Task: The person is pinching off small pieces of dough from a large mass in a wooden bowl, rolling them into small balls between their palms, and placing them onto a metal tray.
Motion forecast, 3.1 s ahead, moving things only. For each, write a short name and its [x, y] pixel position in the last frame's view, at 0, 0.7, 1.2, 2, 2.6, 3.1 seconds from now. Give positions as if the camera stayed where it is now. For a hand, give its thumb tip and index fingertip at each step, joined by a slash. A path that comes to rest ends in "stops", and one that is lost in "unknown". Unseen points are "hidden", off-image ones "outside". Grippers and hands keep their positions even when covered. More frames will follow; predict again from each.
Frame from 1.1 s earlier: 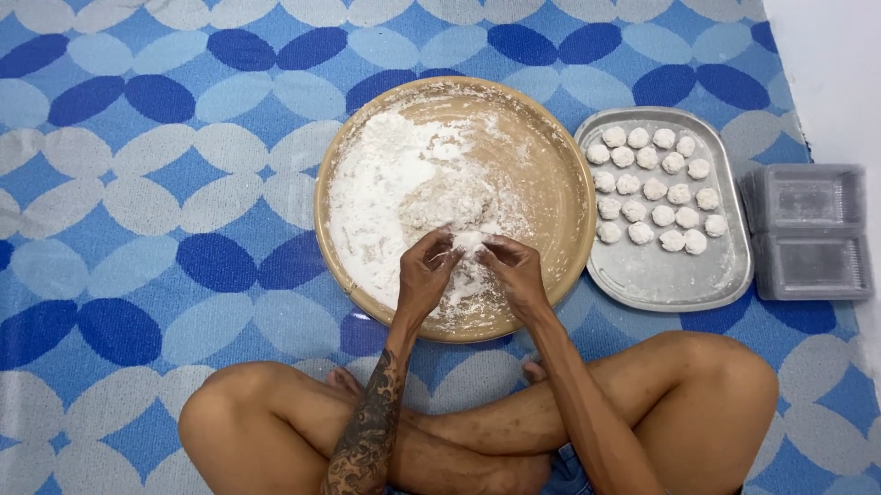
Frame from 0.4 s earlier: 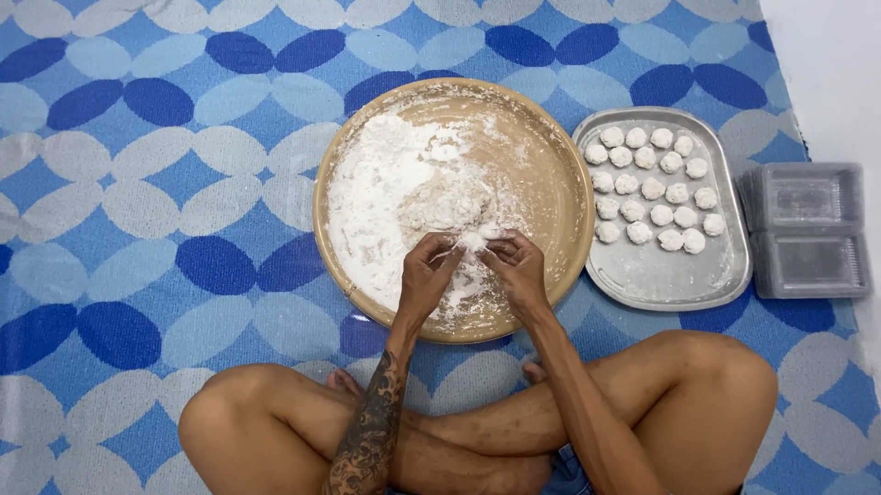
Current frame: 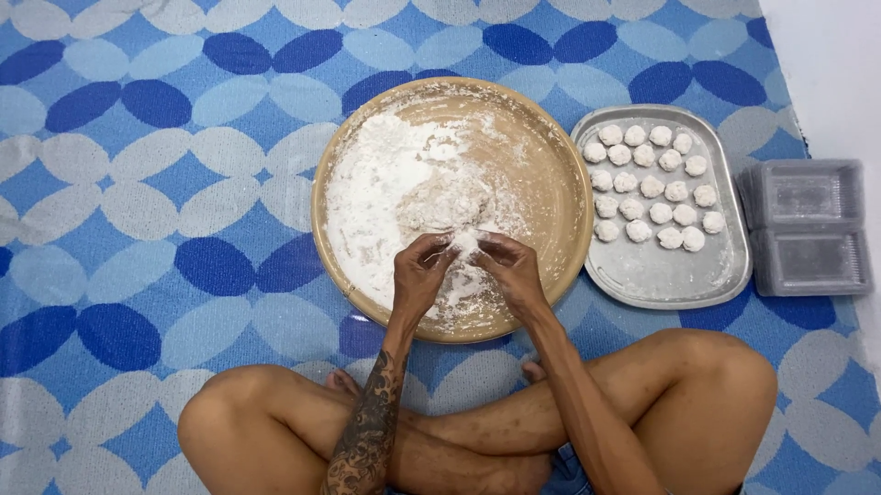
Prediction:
right hand: [465, 257]/[476, 236] [478, 248]/[485, 237] [475, 248]/[481, 239] [480, 243]/[486, 240] [475, 254]/[482, 237] [481, 256]/[491, 238]

